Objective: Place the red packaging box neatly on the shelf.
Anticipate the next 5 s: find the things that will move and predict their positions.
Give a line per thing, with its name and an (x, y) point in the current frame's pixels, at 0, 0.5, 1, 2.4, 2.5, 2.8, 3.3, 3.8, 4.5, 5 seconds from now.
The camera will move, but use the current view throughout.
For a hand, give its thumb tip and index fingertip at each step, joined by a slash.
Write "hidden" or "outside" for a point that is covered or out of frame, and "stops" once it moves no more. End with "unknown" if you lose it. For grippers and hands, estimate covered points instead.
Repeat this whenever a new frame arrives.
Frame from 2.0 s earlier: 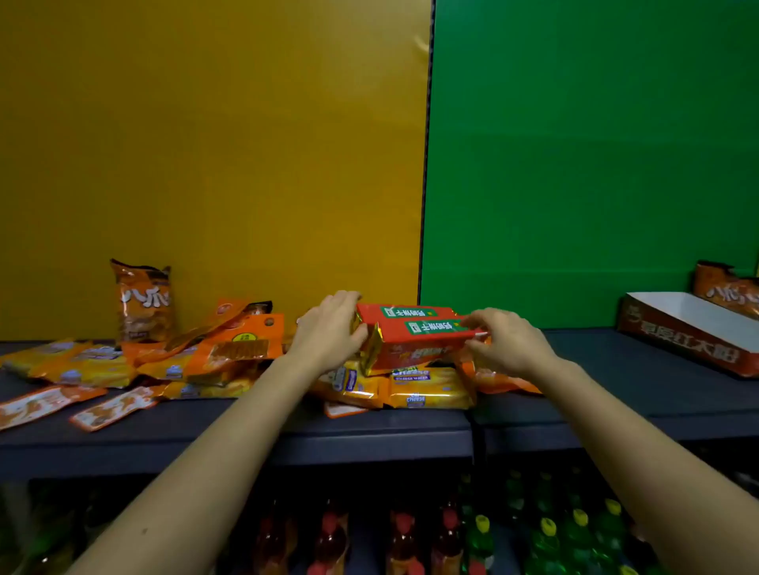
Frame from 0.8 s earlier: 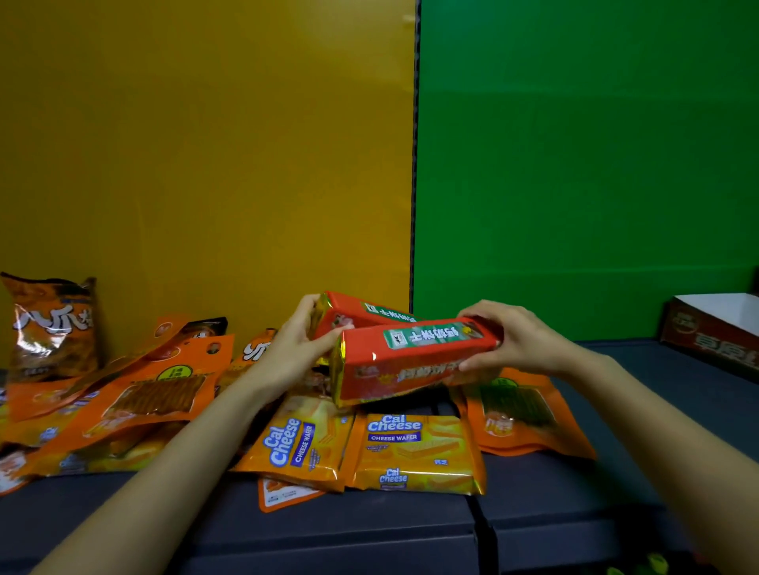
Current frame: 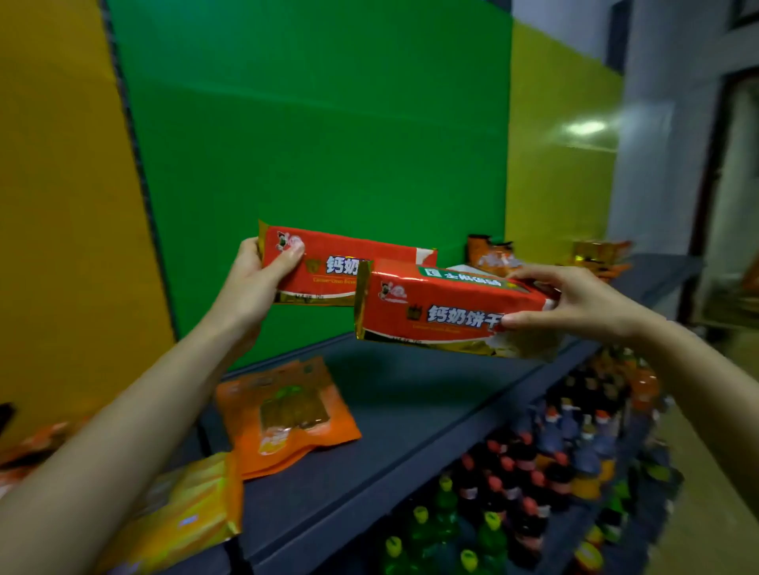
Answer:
red biscuit pack: (344, 263) (567, 268) (651, 269) (623, 250) (614, 250) (603, 254) (596, 259) (584, 257) stops
red biscuit pack: (453, 311) outside outside (720, 249) (706, 250) (683, 250) (651, 260) (629, 262) (619, 264) (615, 263)
left hand: (298, 240)/(291, 236) (580, 245)/(560, 246) (667, 246)/(648, 247) (667, 229)/(647, 230) (659, 230)/(642, 230) (649, 234)/(637, 233) (643, 248)/(640, 240) (634, 249)/(631, 242) (630, 237)/(617, 245) (639, 234)/(632, 237)
right hand: (508, 325)/(495, 283) outside outside (756, 238)/(744, 229) (743, 238)/(728, 230) (721, 236)/(706, 230) (691, 243)/(673, 238) (666, 246)/(653, 236) (651, 232)/(652, 240) (662, 222)/(651, 219)

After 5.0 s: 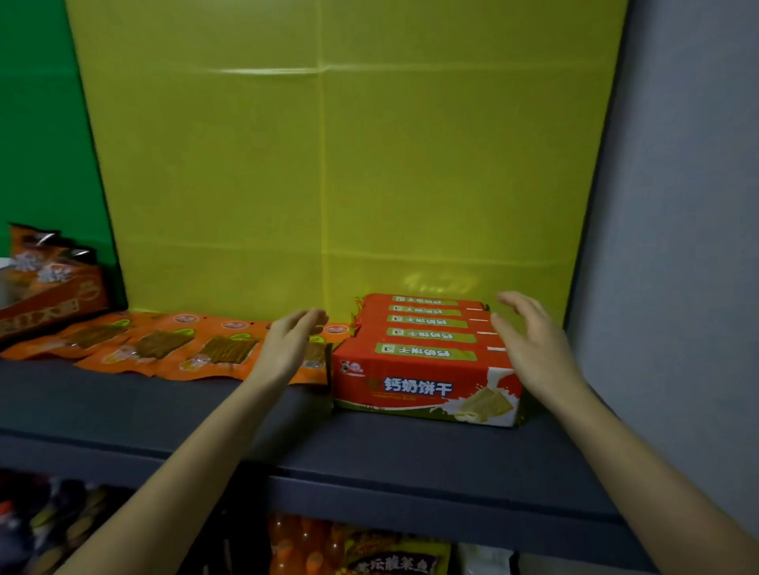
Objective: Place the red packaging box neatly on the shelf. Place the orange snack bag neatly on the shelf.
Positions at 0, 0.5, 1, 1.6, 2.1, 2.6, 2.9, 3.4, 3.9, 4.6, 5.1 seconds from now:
left hand: (318, 309)/(333, 314) outside outside outside outside outside outside outside outside outside outside
right hand: (492, 305)/(493, 288) (121, 391)/(108, 387) outside outside outside outside outside outside outside outside outside

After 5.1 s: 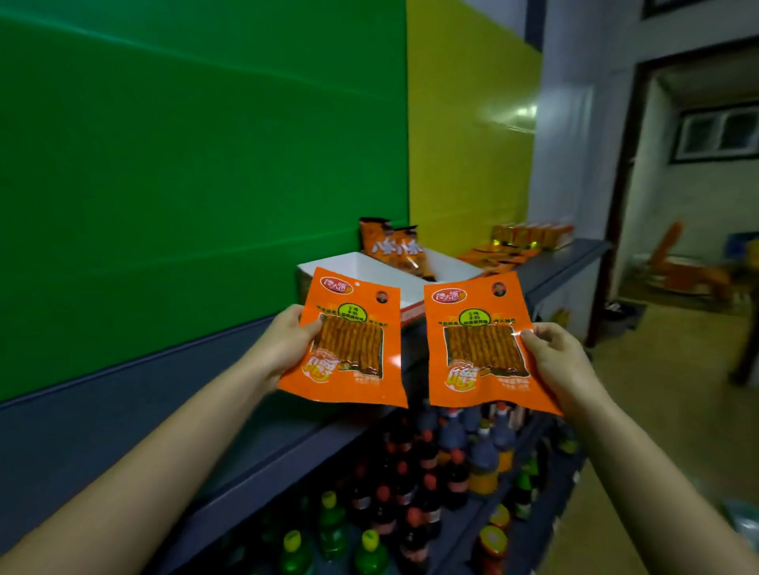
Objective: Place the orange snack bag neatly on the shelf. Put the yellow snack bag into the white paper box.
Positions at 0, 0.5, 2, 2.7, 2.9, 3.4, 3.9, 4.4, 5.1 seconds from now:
orange spicy strip pouch: (486, 346) (672, 320) (521, 263) (525, 268) (533, 270) stops
orange spicy strip pouch: (350, 341) (537, 326) (501, 276) (506, 278) stops
left hand: (323, 315)/(325, 314) (518, 302)/(520, 307) (497, 270)/(482, 268) (497, 269)/(484, 271) (498, 267)/(486, 269) (507, 282)/(504, 292) (566, 448)/(577, 491) outside unknown
right hand: (523, 324)/(515, 332) (704, 305)/(697, 311) (522, 251)/(517, 254) (522, 255)/(518, 251) (525, 251)/(521, 248) (524, 255)/(511, 252) (530, 379)/(504, 376) outside outside

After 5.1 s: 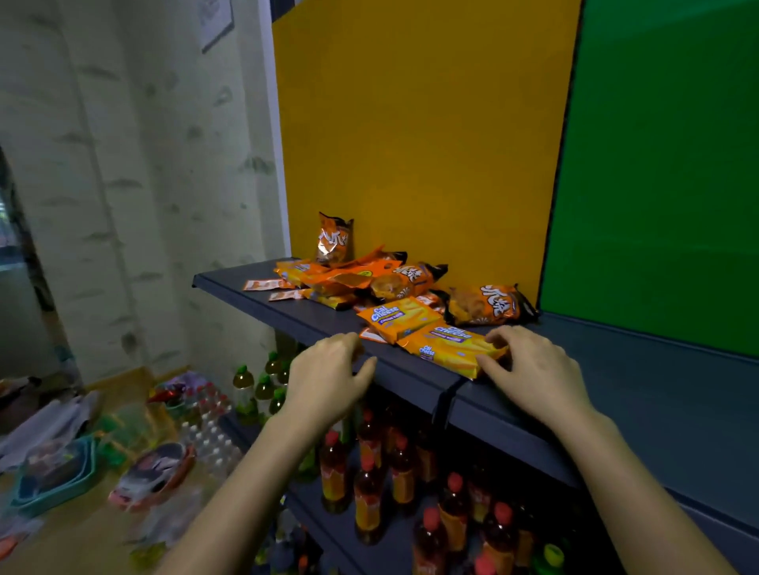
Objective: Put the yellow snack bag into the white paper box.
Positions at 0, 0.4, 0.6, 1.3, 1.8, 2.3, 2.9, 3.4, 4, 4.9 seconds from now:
yellow cheese wafer pack: (400, 317) (400, 317) (402, 319) (401, 317) (394, 311) (476, 328) outside outside outside outside
yellow cheese wafer pack: (452, 349) (452, 349) (454, 349) (456, 349) (462, 347) (619, 407) hidden hidden hidden outside
left hand: (377, 344)/(360, 341) (373, 303)/(361, 297) (383, 310)/(367, 314) (393, 313)/(377, 321) (381, 295)/(378, 292) (453, 291)/(456, 292) outside outside outside outside
right hand: (474, 347)/(483, 330) (457, 337)/(506, 330) (447, 337)/(502, 337) (438, 339)/(504, 323) (461, 333)/(480, 339) (640, 386)/(665, 401) unknown

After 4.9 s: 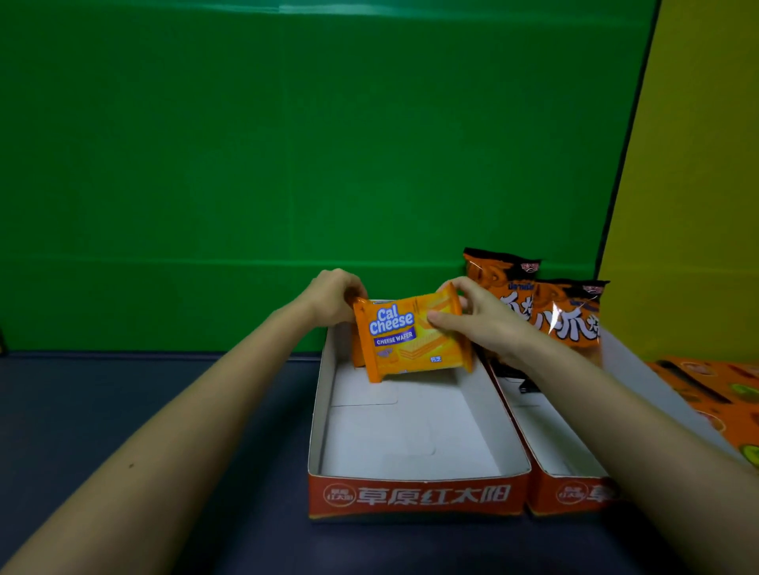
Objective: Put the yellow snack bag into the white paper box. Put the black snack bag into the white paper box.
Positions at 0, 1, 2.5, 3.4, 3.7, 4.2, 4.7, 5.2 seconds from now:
yellow cheese wafer pack: (414, 334) (389, 332) stops
left hand: (357, 313)/(363, 300) (291, 309)/(296, 299) outside outside outside outside outside outside
right hand: (424, 313)/(433, 295) (404, 309)/(404, 285) outside outside outside outside outside outside

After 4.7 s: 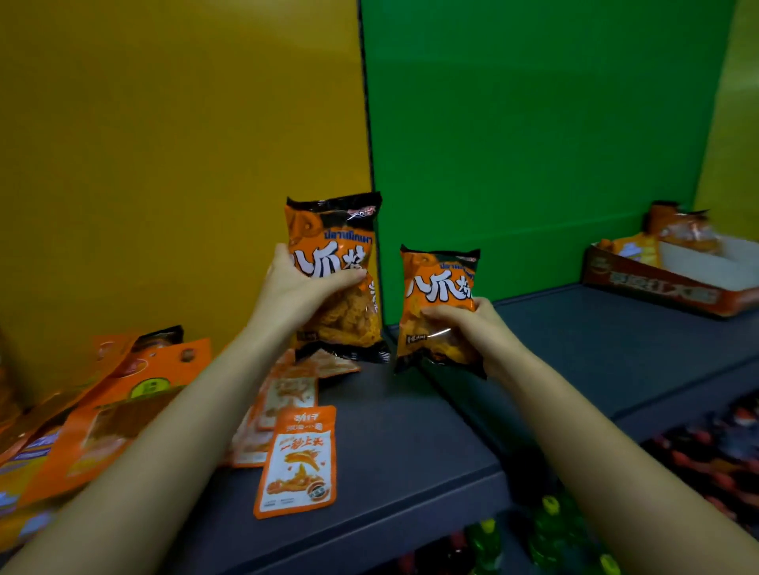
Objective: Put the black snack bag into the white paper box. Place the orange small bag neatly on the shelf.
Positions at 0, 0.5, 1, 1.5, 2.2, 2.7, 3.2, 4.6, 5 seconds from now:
black and orange snack bag: (337, 279) (657, 290) outside outside (753, 209) (725, 230) (726, 235) outside hidden
black and orange snack bag: (440, 309) outside outside outside outside (752, 228) (742, 235) outside hidden
left hand: (366, 268)/(317, 242) (694, 274)/(624, 262) outside outside (747, 211)/(709, 206) (714, 233)/(679, 227) (719, 239)/(674, 233) (754, 269)/(727, 271) outside/(755, 375)
right hand: (417, 309)/(443, 304) outside outside outside outside (745, 232)/(724, 216) (736, 240)/(716, 220) outside/(743, 258) outside/(734, 332)

